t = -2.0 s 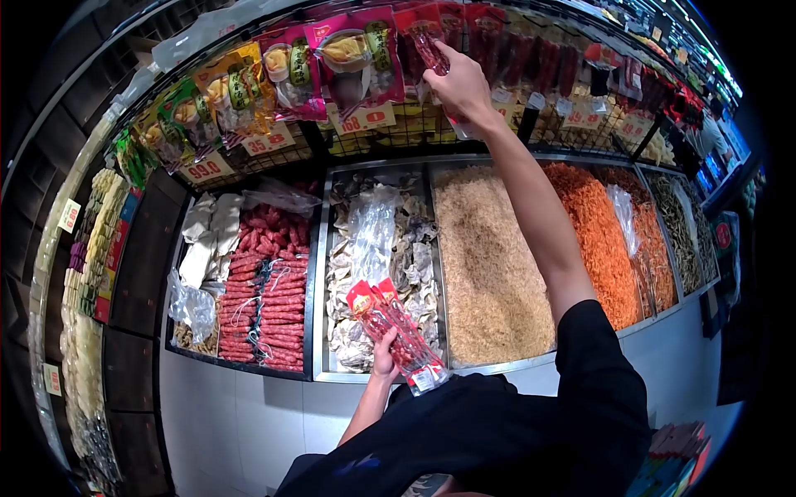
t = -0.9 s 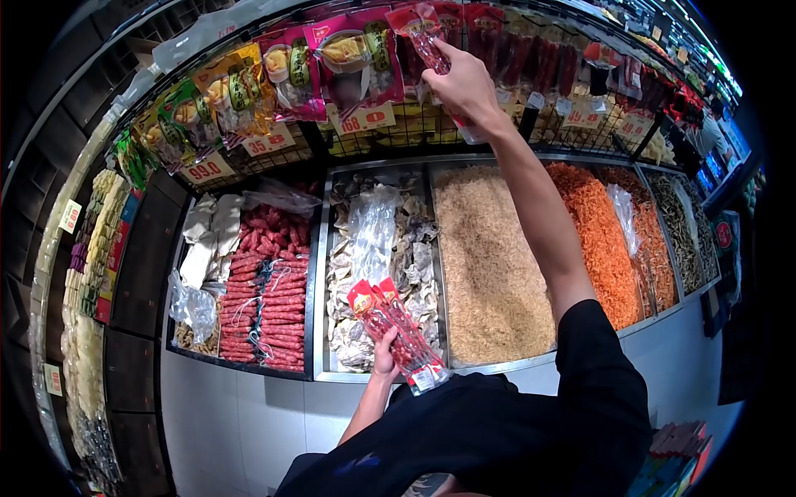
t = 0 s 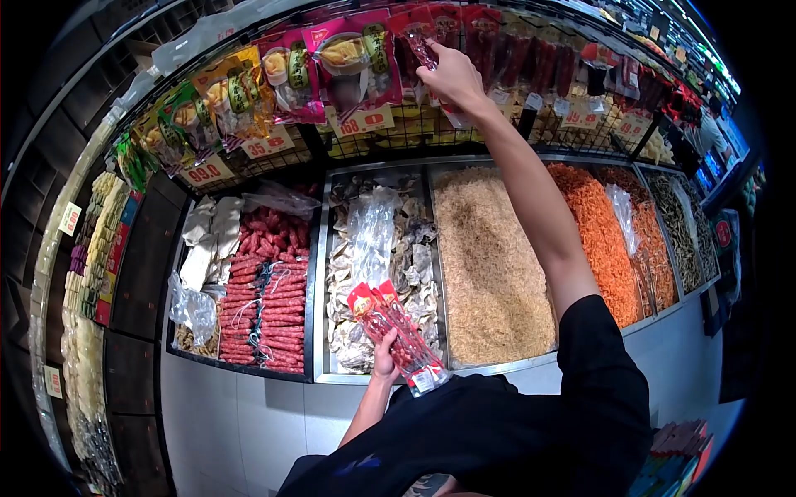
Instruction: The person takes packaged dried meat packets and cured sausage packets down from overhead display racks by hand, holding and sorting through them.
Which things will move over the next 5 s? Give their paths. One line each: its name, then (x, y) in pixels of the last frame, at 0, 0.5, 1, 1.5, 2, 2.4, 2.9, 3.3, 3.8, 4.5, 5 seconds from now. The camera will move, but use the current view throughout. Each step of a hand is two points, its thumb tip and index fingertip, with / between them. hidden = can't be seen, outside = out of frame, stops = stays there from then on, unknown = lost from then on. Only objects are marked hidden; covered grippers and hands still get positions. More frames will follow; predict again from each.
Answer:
red cured sausage packet: (432, 65) (420, 51) (442, 52) (442, 52) (442, 52) (442, 52) (442, 52) (442, 52) hidden hidden hidden
red cured sausage packet: (396, 337) (390, 337) (398, 330) (420, 310) (430, 314) (427, 293) (478, 91) (480, 66) (475, 68) (448, 46) (448, 46)
red cured sausage packet: hidden hidden hidden hidden hidden (415, 334) (401, 326) (396, 323) (396, 324) (393, 328) (415, 313)
left hand: (393, 331)/(405, 321) (387, 333)/(399, 322) (396, 330)/(406, 318) (429, 322)/(427, 308) (419, 327)/(416, 306) (414, 324)/(413, 308) (389, 321)/(403, 308) (394, 323)/(401, 307) (394, 324)/(404, 309) (393, 327)/(398, 313) (417, 314)/(416, 303)
right hand: (427, 70)/(433, 41) (409, 54)/(419, 49) (417, 216)/(411, 195) (428, 349)/(433, 299) (438, 345)/(427, 294) (447, 325)/(427, 278) (490, 126)/(503, 73) (478, 90)/(493, 46) (471, 85)/(485, 46) (432, 145)/(434, 118) (425, 347)/(421, 297)

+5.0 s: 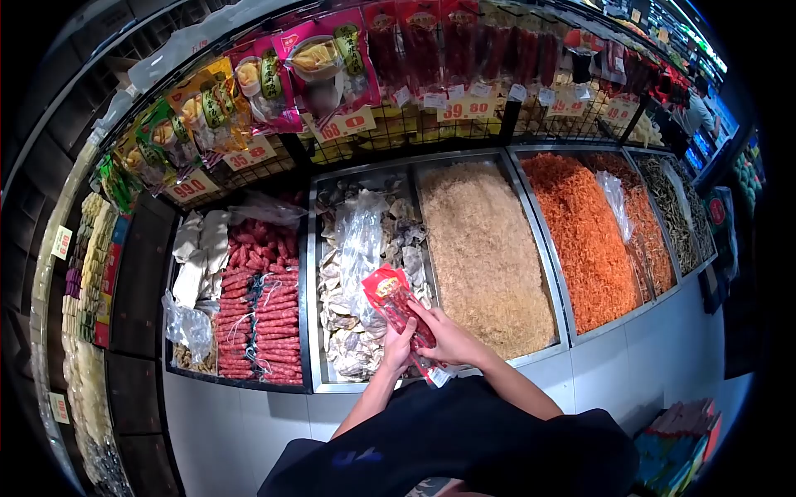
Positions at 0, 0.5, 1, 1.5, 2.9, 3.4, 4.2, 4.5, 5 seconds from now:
red cured sausage packet: (408, 319) (438, 127) (417, 63) (418, 64) (387, 55) stops
red cured sausage packet: hidden (395, 323) (393, 335) (393, 334) (408, 310) (445, 135) (450, 58) (454, 53) (444, 53)
right hand: (420, 353)/(412, 303) (453, 170)/(445, 122) (421, 90)/(422, 54) (420, 89)/(421, 55) (423, 341)/(424, 301) (457, 163)/(465, 114) (445, 70)/(455, 31) (454, 72)/(461, 38) (431, 58)/(432, 33)

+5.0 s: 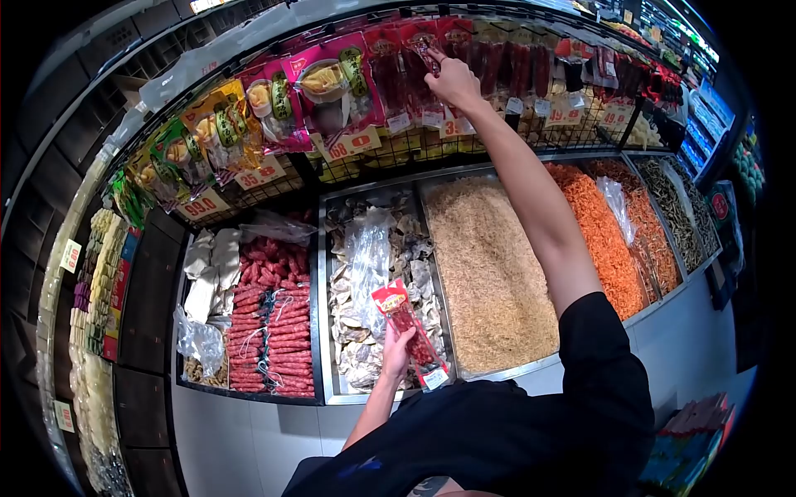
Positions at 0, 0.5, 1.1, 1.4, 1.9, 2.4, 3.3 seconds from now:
red cured sausage packet: (440, 75) (416, 64) stops
red cured sausage packet: (410, 335) (414, 328) (437, 195) (413, 92) (412, 90) (413, 90) (388, 81)
left hand: (413, 331)/(405, 314) (407, 327)/(406, 313) (418, 315)/(414, 299) (416, 326)/(414, 312) (409, 325)/(408, 311) (410, 328)/(413, 318) (408, 335)/(413, 329)
right hand: (430, 78)/(430, 53) (410, 292)/(400, 254) (448, 227)/(439, 188) (413, 118)/(413, 78) (414, 115)/(413, 77) (413, 113)/(412, 76) (427, 204)/(424, 191)

